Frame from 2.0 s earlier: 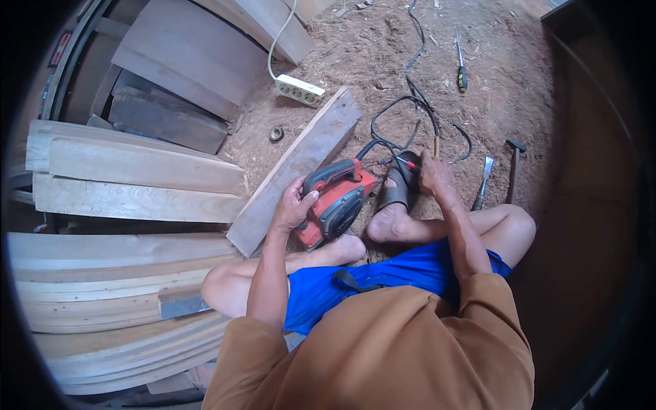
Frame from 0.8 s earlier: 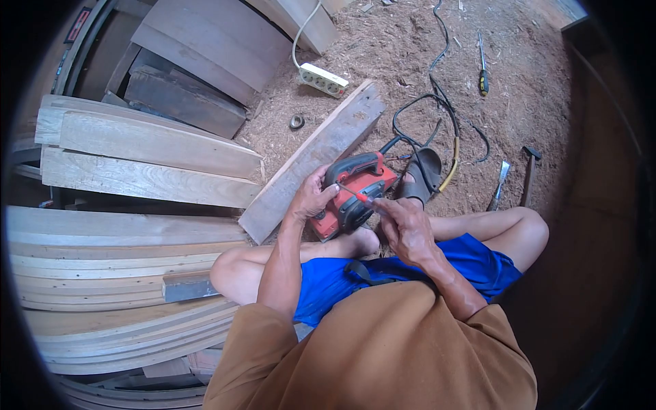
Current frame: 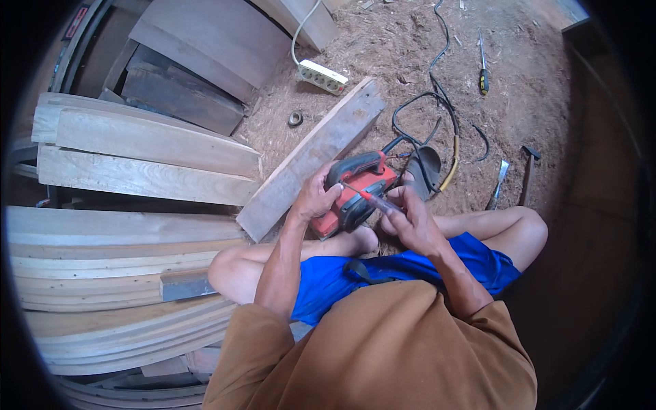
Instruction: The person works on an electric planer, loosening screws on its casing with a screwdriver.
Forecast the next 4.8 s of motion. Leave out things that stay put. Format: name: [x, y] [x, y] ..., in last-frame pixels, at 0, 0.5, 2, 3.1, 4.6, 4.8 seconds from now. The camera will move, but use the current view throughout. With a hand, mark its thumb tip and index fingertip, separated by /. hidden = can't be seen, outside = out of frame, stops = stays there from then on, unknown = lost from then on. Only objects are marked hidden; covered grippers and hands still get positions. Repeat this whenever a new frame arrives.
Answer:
left hand: [340, 190]/[341, 167] [340, 188]/[341, 163] [341, 186]/[344, 181] [345, 188]/[339, 169] [347, 189]/[346, 167] [346, 188]/[346, 167]
right hand: [388, 210]/[388, 195] [384, 216]/[384, 205] [376, 223]/[371, 203] [385, 217]/[380, 202] [383, 217]/[380, 202] [389, 206]/[385, 203]

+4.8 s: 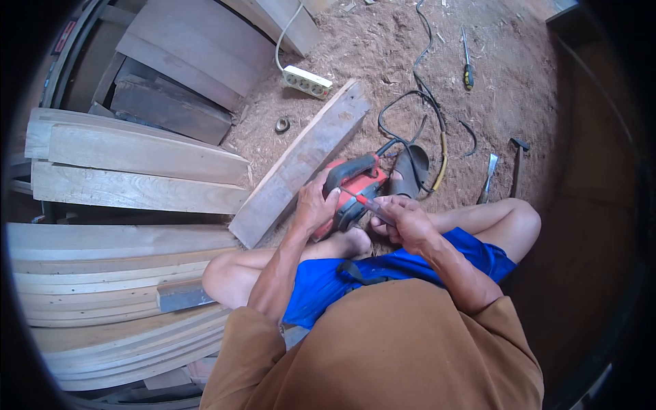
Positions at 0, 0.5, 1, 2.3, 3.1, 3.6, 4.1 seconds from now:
left hand: [335, 191]/[333, 170] [338, 191]/[335, 170] [338, 189]/[335, 168] [336, 187]/[335, 167] [336, 187]/[332, 165] [328, 161]/[341, 163] [330, 161]/[344, 162]
right hand: [378, 207]/[373, 204] [381, 210]/[374, 209] [381, 224]/[373, 206] [377, 214]/[378, 200] [378, 217]/[376, 201] [371, 223]/[366, 205] [374, 214]/[375, 200]

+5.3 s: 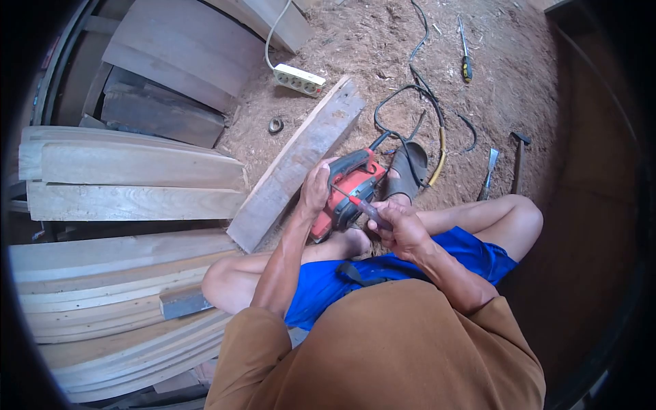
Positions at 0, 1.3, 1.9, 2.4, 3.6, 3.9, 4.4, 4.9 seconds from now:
right hand: [375, 206]/[370, 209] [373, 219]/[365, 206] [373, 217]/[374, 201] [366, 207]/[364, 200] [372, 222]/[368, 209] [370, 214]/[374, 204] [375, 215]/[383, 201] [368, 218]/[370, 209]

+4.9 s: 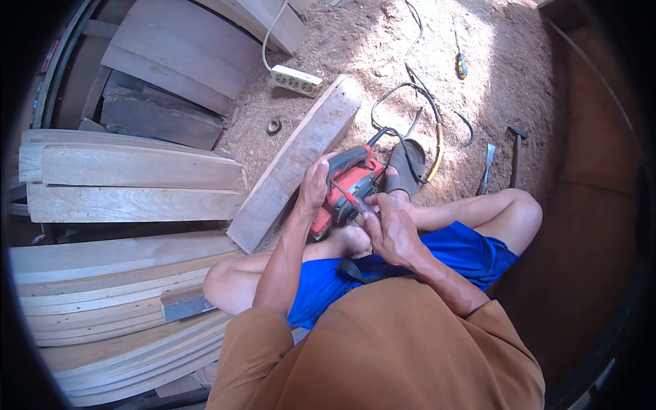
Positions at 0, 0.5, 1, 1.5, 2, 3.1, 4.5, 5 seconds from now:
right hand: [367, 214]/[370, 205] [367, 207]/[362, 203] [364, 210]/[362, 200] [374, 212]/[367, 199] [362, 200]/[362, 199] [375, 196]/[376, 190] [378, 219]/[369, 201] [379, 212]/[370, 197]

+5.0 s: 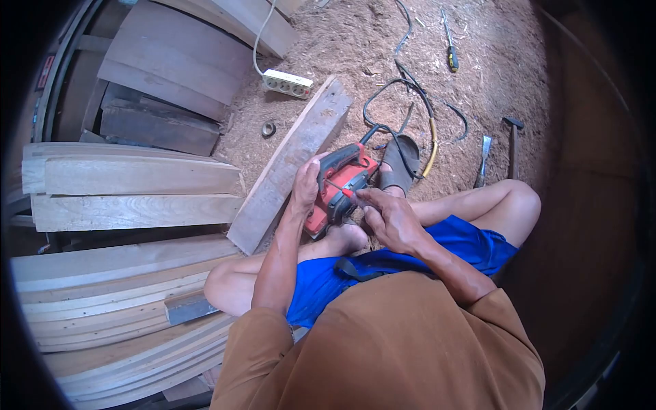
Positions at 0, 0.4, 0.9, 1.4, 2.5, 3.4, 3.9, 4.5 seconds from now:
right hand: [370, 209]/[361, 194] [366, 202]/[356, 195] [370, 206]/[360, 194] [368, 208]/[358, 192] [358, 207]/[352, 199] [357, 201]/[353, 193] [360, 203]/[360, 192] [364, 184]/[358, 192]

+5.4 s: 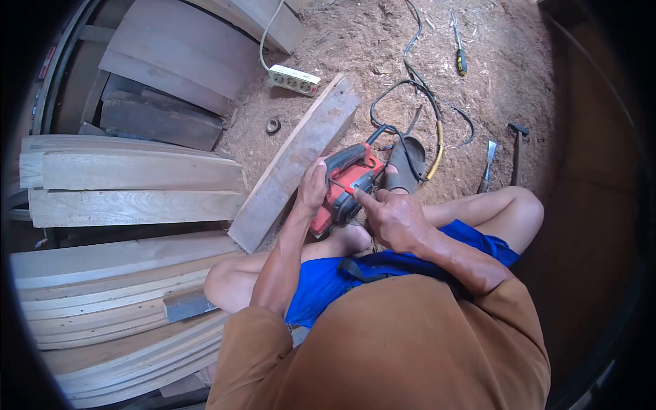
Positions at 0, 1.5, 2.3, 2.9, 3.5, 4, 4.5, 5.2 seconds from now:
right hand: [373, 214]/[360, 192] [366, 205]/[360, 191] [378, 216]/[366, 196] [369, 222]/[362, 200] [360, 211]/[349, 188] [358, 212]/[349, 182] [369, 217]/[362, 196] [359, 209]/[353, 199]

